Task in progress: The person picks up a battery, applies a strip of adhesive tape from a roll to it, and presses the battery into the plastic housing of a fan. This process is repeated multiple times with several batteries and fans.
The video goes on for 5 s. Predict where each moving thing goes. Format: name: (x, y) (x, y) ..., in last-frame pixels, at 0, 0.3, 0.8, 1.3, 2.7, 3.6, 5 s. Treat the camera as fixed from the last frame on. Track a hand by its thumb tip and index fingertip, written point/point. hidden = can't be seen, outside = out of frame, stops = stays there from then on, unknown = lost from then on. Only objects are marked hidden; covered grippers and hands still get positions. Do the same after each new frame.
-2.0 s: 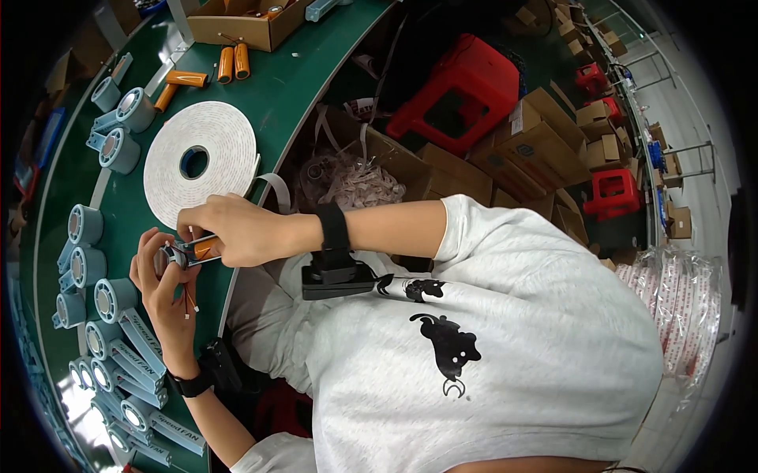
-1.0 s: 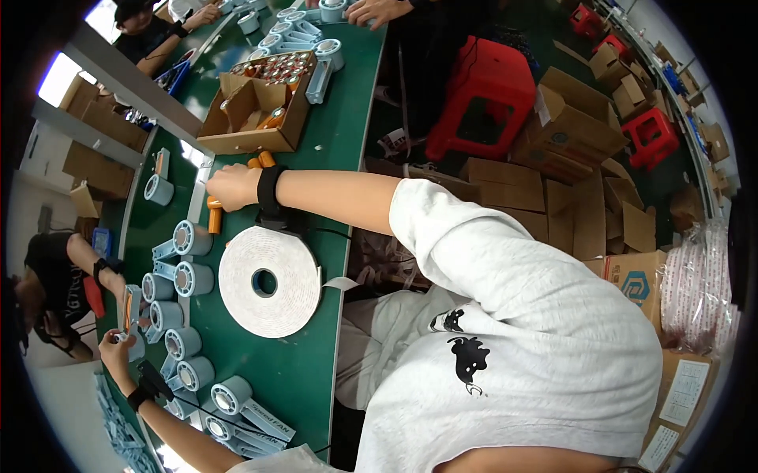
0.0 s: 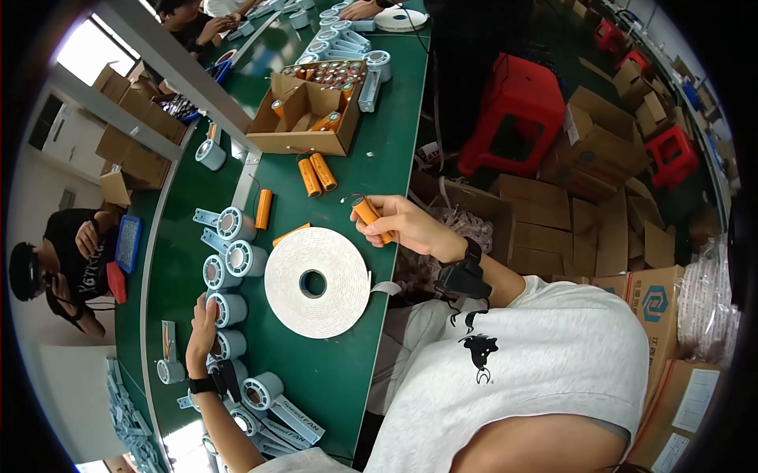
white foam tape roll: (316, 283) (316, 283) (319, 272) (241, 443) (287, 401) (311, 296) (313, 297)
light blue fan housing: (264, 391) (264, 391) (264, 391) (264, 391) (264, 391) (264, 391) (328, 394)
orange battery: (372, 220) (405, 230) (440, 243) (438, 310) (357, 381) (366, 288) hidden
left hand: (211, 302)/(208, 291) (228, 306)/(211, 287) (351, 315)/(312, 279) (240, 454)/(222, 430) (316, 382)/(283, 389) (321, 308)/(307, 302) (322, 392)/(316, 388)
right hand: (368, 228)/(356, 220) (379, 228)/(370, 233) (390, 269)/(387, 259) (383, 328)/(397, 323) (320, 382)/(301, 369) (327, 260)/(301, 253) (398, 355)/(388, 352)

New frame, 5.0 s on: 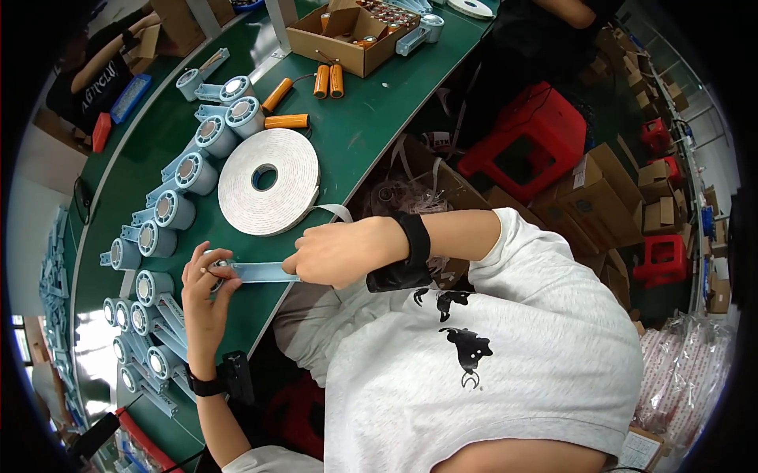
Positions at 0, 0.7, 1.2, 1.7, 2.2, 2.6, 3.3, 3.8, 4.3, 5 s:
white foam tape roll: (269, 181) (269, 181) (269, 181) (269, 181) (267, 178) (222, 179) (177, 257) (180, 230) (252, 186) (262, 177)
light blue fan housing: (235, 272) (217, 276) (219, 245) (119, 156) (197, 90) stops
light blue fan housing: (154, 290) (154, 290) (154, 290) (154, 290) (154, 290) (154, 290) (154, 290) (154, 290) (154, 290) (191, 288)
orange battery: hidden (243, 279) (247, 255) (130, 138) (170, 110) hidden hidden hidden hidden hidden
orange battery: (287, 121) (287, 121) (287, 121) (269, 127) (349, 119) (332, 201) (251, 214) (265, 162) (367, 33) (304, 136)
left hand: (232, 286)/(228, 277) (231, 278)/(222, 281) (229, 295)/(219, 257) (115, 176)/(106, 163) (274, 242)/(263, 188) (267, 233)/(219, 191) (180, 264)/(168, 247) (193, 214)/(192, 241) (274, 180)/(256, 190) (187, 280)/(174, 275)
right hand: (324, 274)/(316, 268) (258, 271)/(241, 267) (252, 272)/(236, 263) (280, 127)/(279, 122) (368, 122)/(360, 121) (311, 221)/(295, 201) (236, 237)/(235, 212) (232, 149)/(229, 149) (381, 16)/(379, 8) (277, 317)/(279, 311)

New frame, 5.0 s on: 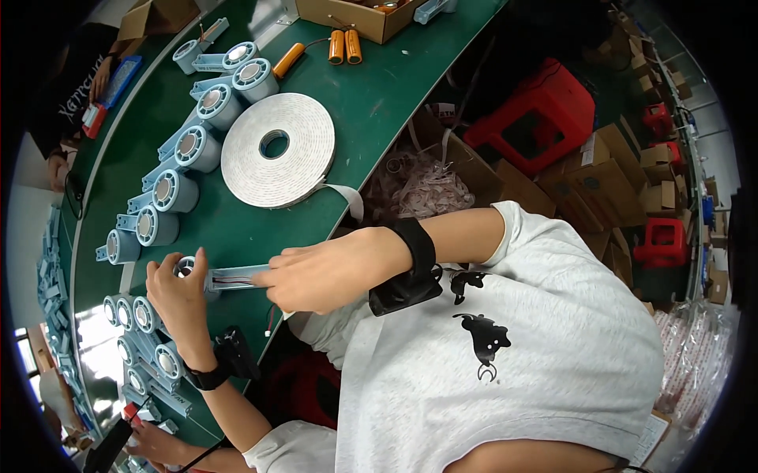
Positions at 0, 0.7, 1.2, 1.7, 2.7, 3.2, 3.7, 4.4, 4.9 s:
white foam tape roll: (277, 149) (277, 149) (277, 149) (277, 149) (282, 144) (150, 233) (193, 259) (215, 272) (233, 289)
light blue fan housing: (201, 274) (230, 278) (222, 292) (217, 283) outside stops
orange battery: (366, 90) (294, 277) (253, 294) (265, 259) (216, 50) (216, 50) (216, 50) hidden hidden
orange battery: (288, 60) (288, 60) (288, 60) (288, 60) (393, 115) (368, 199) (249, 230) (283, 112) (174, 214)
left hand: (194, 264)/(179, 260) (236, 285)/(228, 287) (230, 284)/(225, 293) (199, 306)/(186, 260) (285, 207)/(269, 146) (149, 272)/(134, 228) (199, 259)/(191, 246) (224, 258)/(220, 276) (158, 237)/(139, 235)
right hand: (300, 301)/(302, 294) (284, 273)/(276, 261) (264, 278)/(257, 275) (248, 235)/(244, 228) (367, 120)/(353, 94) (344, 225)/(347, 222) (246, 248)/(236, 217) (264, 94)/(265, 94) (194, 238)/(187, 228)

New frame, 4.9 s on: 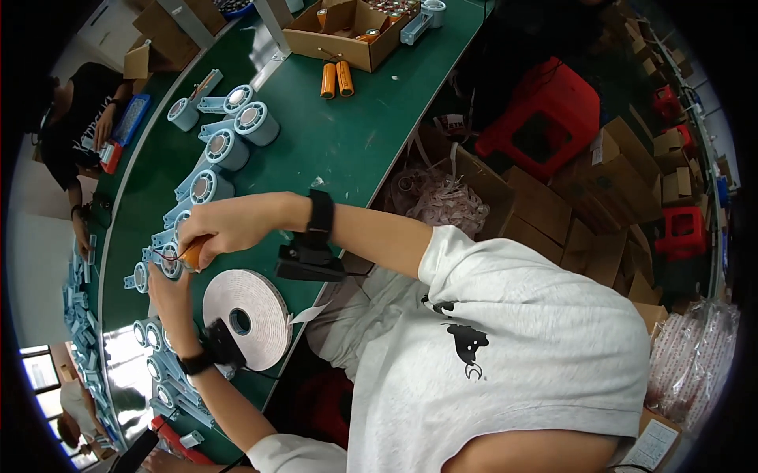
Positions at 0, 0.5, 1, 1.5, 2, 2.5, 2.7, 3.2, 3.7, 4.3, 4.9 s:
white foam tape roll: (245, 319) (245, 319) (245, 319) (245, 319) (245, 319) (245, 319) (245, 319) (250, 308) (152, 320) (199, 289) (283, 198)
light blue fan housing: (171, 258) (285, 227) (292, 223) (276, 237) (267, 237) (169, 124) (213, 93) stops
orange battery: (194, 251) (374, 209) (355, 261) (321, 248) (291, 237) (146, 154) hidden hidden hidden hidden hidden
orange battery: (328, 80) (328, 80) (328, 80) (328, 80) (328, 80) (321, 128) (318, 153) (313, 230) (329, 245) (230, 240) (402, 27)
left hand: (182, 268)/(165, 266) (242, 275)/(259, 245) (274, 254)/(270, 244) (273, 252)/(262, 253) (264, 251)/(262, 216) (137, 184)/(129, 181) (137, 203)/(128, 195) (278, 348)/(236, 317) (162, 317)/(143, 296) (222, 277)/(205, 281) (313, 190)/(290, 201)
right hand: (213, 270)/(206, 261) (379, 228)/(357, 220) (346, 260)/(334, 252) (300, 247)/(289, 240) (285, 238)/(275, 223) (325, 80)/(327, 77) (313, 98)/(319, 95) (307, 248)/(302, 246) (315, 278)/(320, 263) (230, 250)/(227, 233) (424, 16)/(407, 6)

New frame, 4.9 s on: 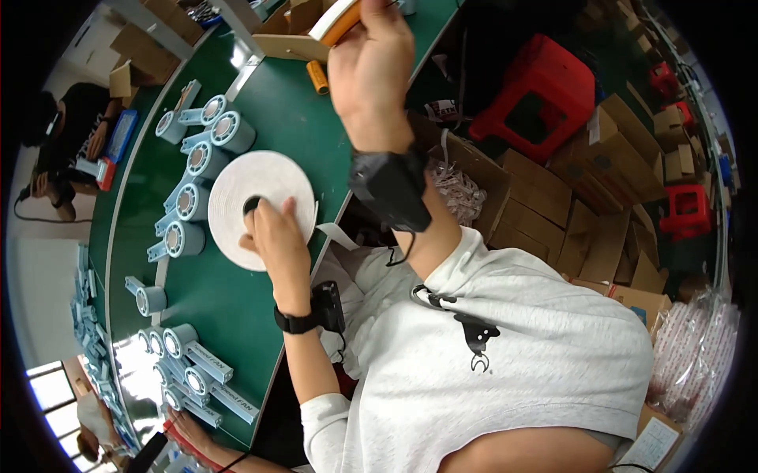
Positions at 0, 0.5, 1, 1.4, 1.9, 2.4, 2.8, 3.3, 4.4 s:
white foam tape roll: (261, 209) (270, 186) stops
light blue fan housing: (181, 342) (183, 343) (243, 310) (245, 308) (230, 312) (237, 315) (229, 319) (243, 320) (136, 195)
orange battery: (343, 24) (324, 173) (321, 298) (317, 304) (254, 295) (261, 303) (270, 303) (281, 302) hidden
left hand: (289, 198)/(269, 210) (191, 350)/(171, 337) (247, 315)/(240, 308) (257, 314)/(248, 308) (254, 313)/(244, 315) (254, 314)/(244, 324) (243, 314)/(210, 290) (246, 322)/(216, 302) (130, 232)/(116, 228)
right hand: (362, 7)/(344, 1) (263, 380)/(258, 379) (336, 292)/(327, 289) (333, 299)/(324, 292) (258, 313)/(241, 297) (270, 307)/(262, 300) (260, 310)/(256, 294) (269, 304)/(261, 298) (303, 84)/(313, 79)

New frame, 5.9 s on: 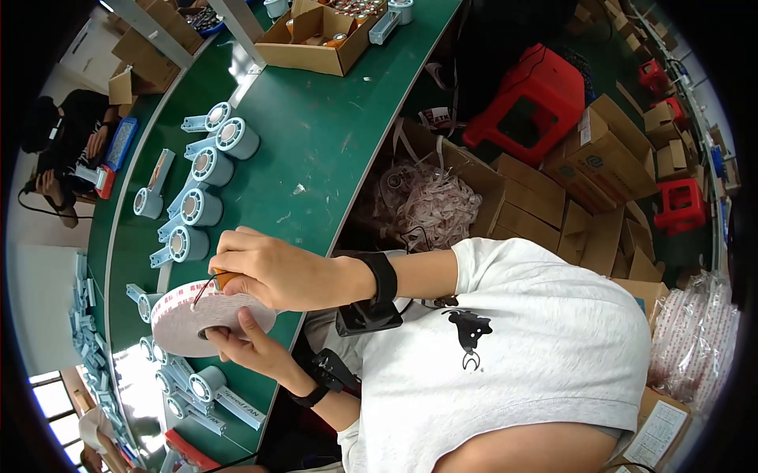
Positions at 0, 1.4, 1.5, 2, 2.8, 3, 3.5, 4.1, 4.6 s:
white foam tape roll: (211, 320) (263, 200) stops
light blue fan housing: (208, 384) (221, 362) (230, 337) (240, 333) (239, 326) (238, 328) (228, 337) (105, 250) (138, 226)
orange battery: (227, 281) hidden hidden (300, 327) (249, 323) (251, 320) (272, 305) (113, 221) hidden
left hand: (231, 311)/(216, 310) (221, 363)/(199, 361) (221, 347)/(203, 347) (248, 336)/(237, 336) (253, 330)/(238, 332) (250, 331)/(240, 334) (239, 339)/(212, 315) (109, 257)/(98, 249) (163, 265)/(143, 237)
right hand: (228, 293)/(225, 281) (309, 392)/(304, 389) (325, 358)/(320, 354) (313, 319)/(307, 315) (255, 323)/(242, 320) (251, 316)/(239, 313) (248, 324)/(242, 314) (262, 148)/(262, 132) (327, 24)/(332, 8)

